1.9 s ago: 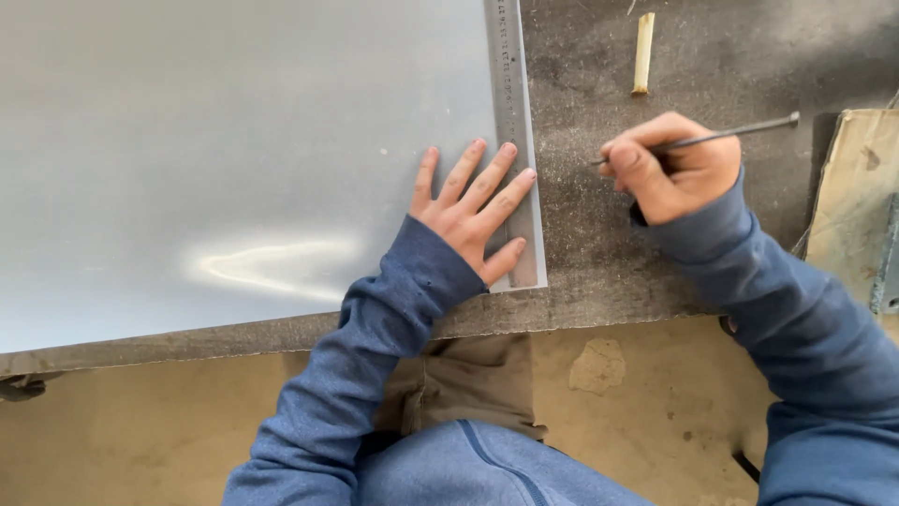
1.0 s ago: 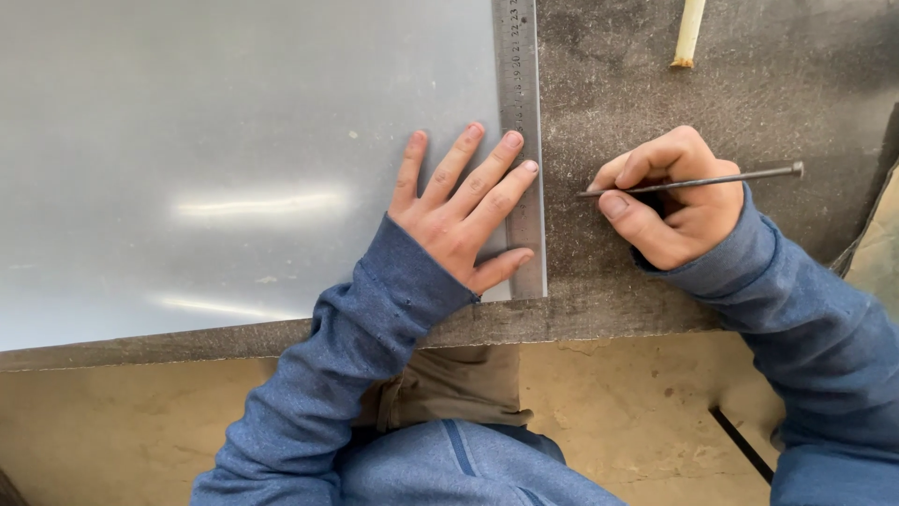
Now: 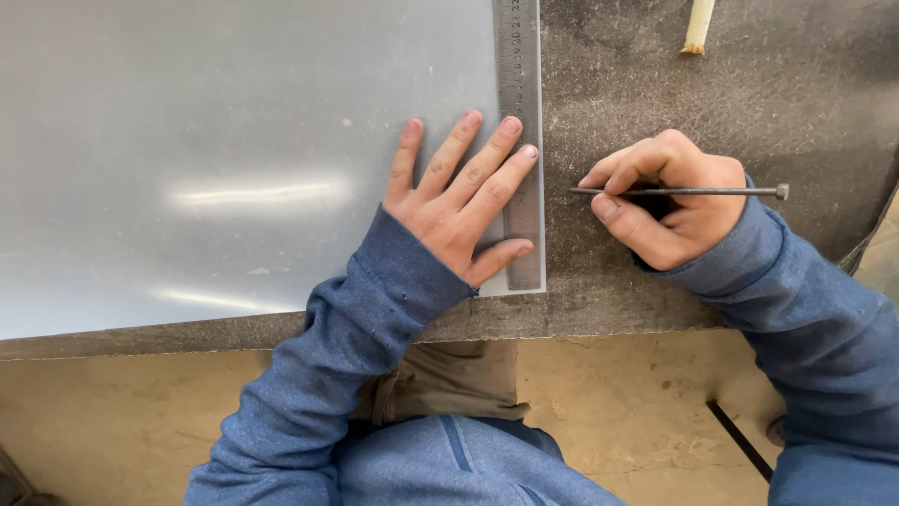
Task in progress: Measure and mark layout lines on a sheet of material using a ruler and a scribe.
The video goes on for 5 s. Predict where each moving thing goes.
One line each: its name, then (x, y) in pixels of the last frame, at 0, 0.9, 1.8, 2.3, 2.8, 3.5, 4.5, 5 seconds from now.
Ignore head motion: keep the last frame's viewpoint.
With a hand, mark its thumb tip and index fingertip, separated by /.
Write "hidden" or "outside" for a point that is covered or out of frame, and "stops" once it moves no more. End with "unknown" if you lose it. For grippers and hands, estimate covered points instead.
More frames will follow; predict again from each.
short steel ruler: (520, 101) (521, 101) (517, 83) (515, 77) (515, 77) (517, 80) stops
long nail scribe: (680, 191) (680, 193) (656, 229) (639, 236) (638, 230) (637, 230) (631, 236) (636, 239)
left hand: (540, 243)/(529, 150) (545, 245)/(526, 154) (540, 248)/(522, 147) (525, 238)/(521, 145) (524, 234)/(520, 148) (531, 237)/(523, 146) (531, 238)/(520, 149) (540, 248)/(522, 152)
right hand: (598, 195)/(620, 187) (601, 196)/(615, 191) (571, 221)/(590, 229) (559, 220)/(585, 224) (559, 214)/(585, 221) (557, 215)/(582, 221) (550, 203)/(576, 216) (556, 207)/(582, 222)

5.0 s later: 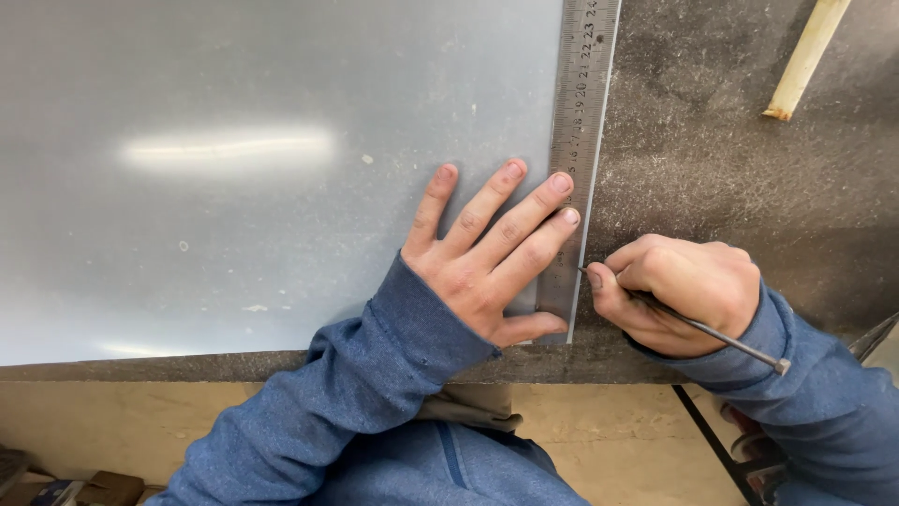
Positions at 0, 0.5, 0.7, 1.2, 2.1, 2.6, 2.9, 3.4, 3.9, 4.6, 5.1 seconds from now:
short steel ruler: (575, 138) (574, 138) (575, 139) (567, 110) (583, 10) (587, 24) stops
long nail scribe: (684, 319) (691, 309) (691, 311) (721, 292) (793, 269) (729, 308) (734, 306) (738, 308) stops
left hand: (581, 326)/(568, 211) (579, 328)/(570, 209) (583, 330)/(568, 210) (577, 314)/(566, 198) (595, 191)/(590, 40) (602, 208)/(587, 76) (608, 217)/(588, 84) (602, 220)/(589, 84) (605, 223)/(588, 86) stops
right hand: (596, 268)/(623, 288) (601, 266)/(628, 288) (601, 266)/(632, 288) (615, 259)/(657, 277) (667, 239)/(713, 259) (626, 280)/(648, 281) (629, 279)/(657, 283) stops

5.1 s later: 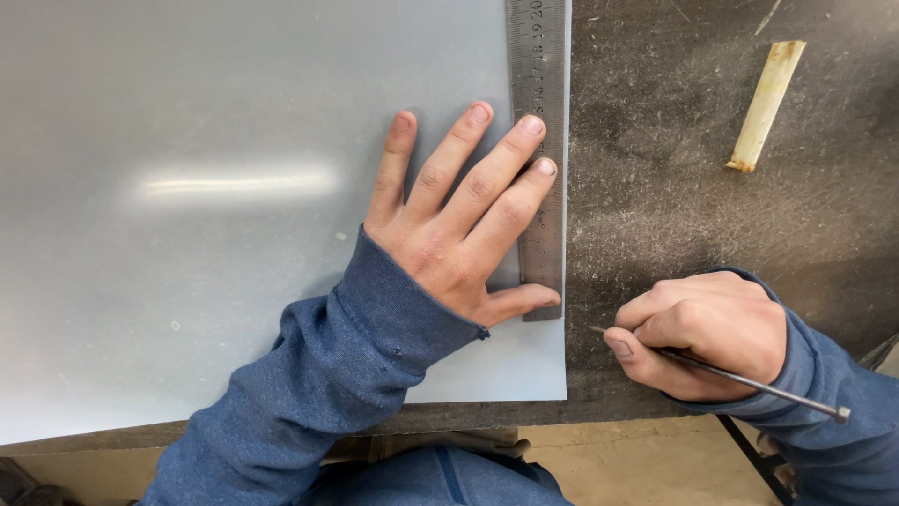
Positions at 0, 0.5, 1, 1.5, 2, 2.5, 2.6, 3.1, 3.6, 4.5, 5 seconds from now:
short steel ruler: (538, 112) (538, 110) (536, 102) (537, 101) (539, 101) (540, 102) (538, 99) (539, 102) (537, 100) (495, 118) (491, 117)
long nail scribe: (719, 371) (739, 337) (710, 260) (701, 264) (701, 265) (693, 277) (692, 274) (694, 273) (721, 255) (656, 186) (664, 185)
left hand: (574, 303)/(542, 163) (576, 302)/(540, 164) (567, 298)/(542, 161) (565, 298)/(542, 162) (564, 299)/(544, 163) (574, 296)/(544, 164) (568, 298)/(544, 162) (567, 294)/(538, 165) (564, 302)/(538, 166) (488, 220)/(489, 214) (478, 215)/(491, 209)
right hand: (613, 337)/(638, 343) (624, 299)/(649, 318) (591, 217)/(632, 243) (586, 221)/(624, 245) (584, 221)/(622, 248) (587, 217)/(615, 252) (588, 216)/(618, 255) (587, 219)/(619, 255) (597, 214)/(644, 246) (564, 220)/(587, 184) (571, 208)/(598, 192)

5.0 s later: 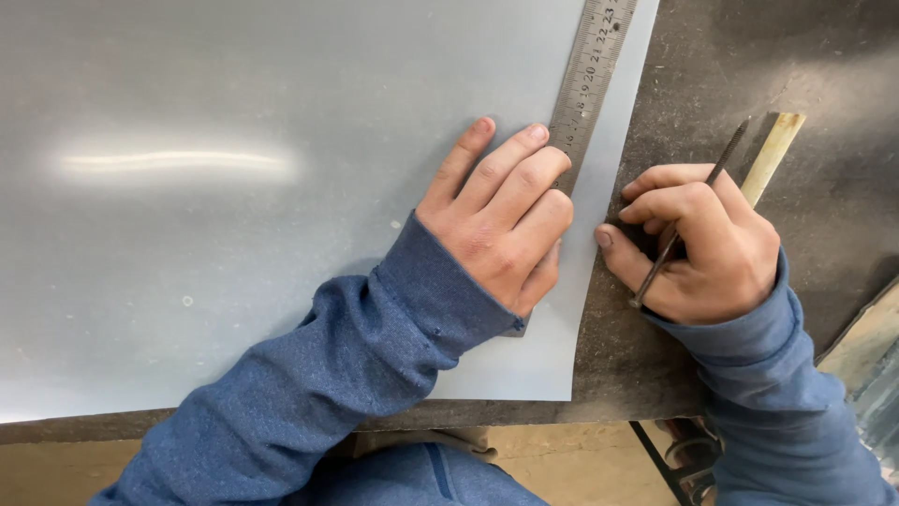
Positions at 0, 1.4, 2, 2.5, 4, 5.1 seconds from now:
short steel ruler: (572, 134) (596, 118) (591, 130) (591, 137) (590, 135) outside
long nail scribe: (691, 212) (651, 284) (649, 288) (645, 284) (744, 296) hidden
left hand: (547, 218)/(553, 215) (572, 229)/(558, 210) (571, 234)/(553, 212) (578, 245)/(549, 216) (542, 236)/(564, 204) outside
right hand: (604, 224)/(634, 212) (584, 301)/(599, 256) (578, 311)/(600, 253) (576, 319)/(597, 250) (685, 336)/(691, 289) unknown

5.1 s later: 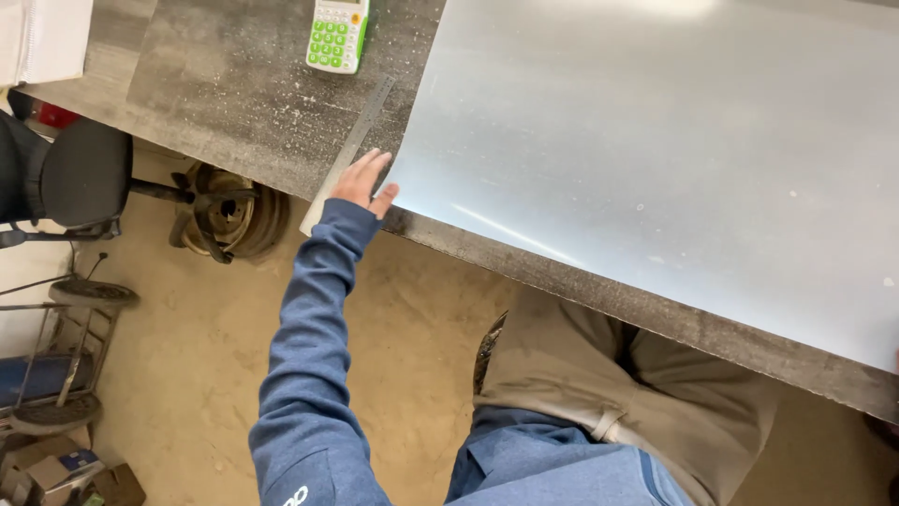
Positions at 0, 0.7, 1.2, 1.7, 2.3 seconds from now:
translucent plastic sheet: (674, 148) (662, 156) (675, 144) (655, 121) (660, 124)
left hand: (395, 187)/(390, 158) (416, 211)/(394, 162) (416, 212)/(394, 166) (413, 209)/(390, 168) (450, 134)/(446, 89)

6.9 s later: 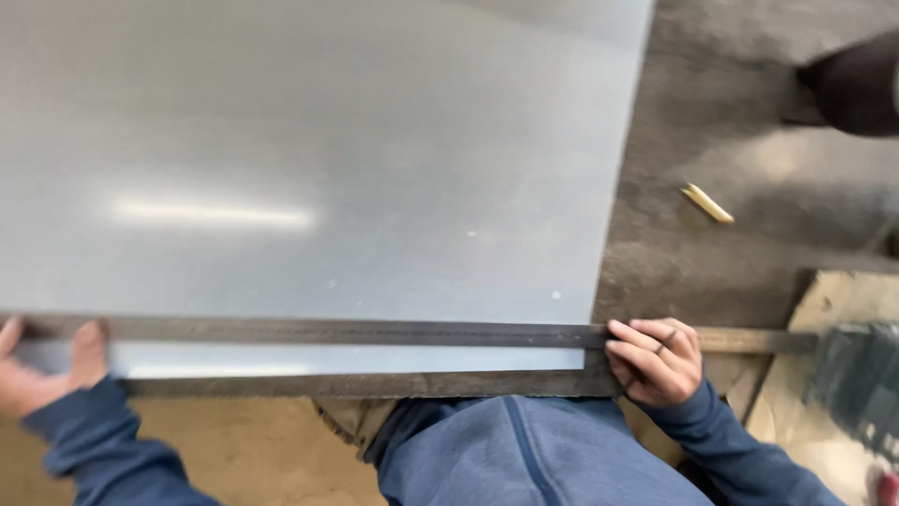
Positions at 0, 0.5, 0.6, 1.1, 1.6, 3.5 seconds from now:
long steel ruler: (386, 333) (433, 325) (438, 326) (418, 328) (427, 327) (417, 316)

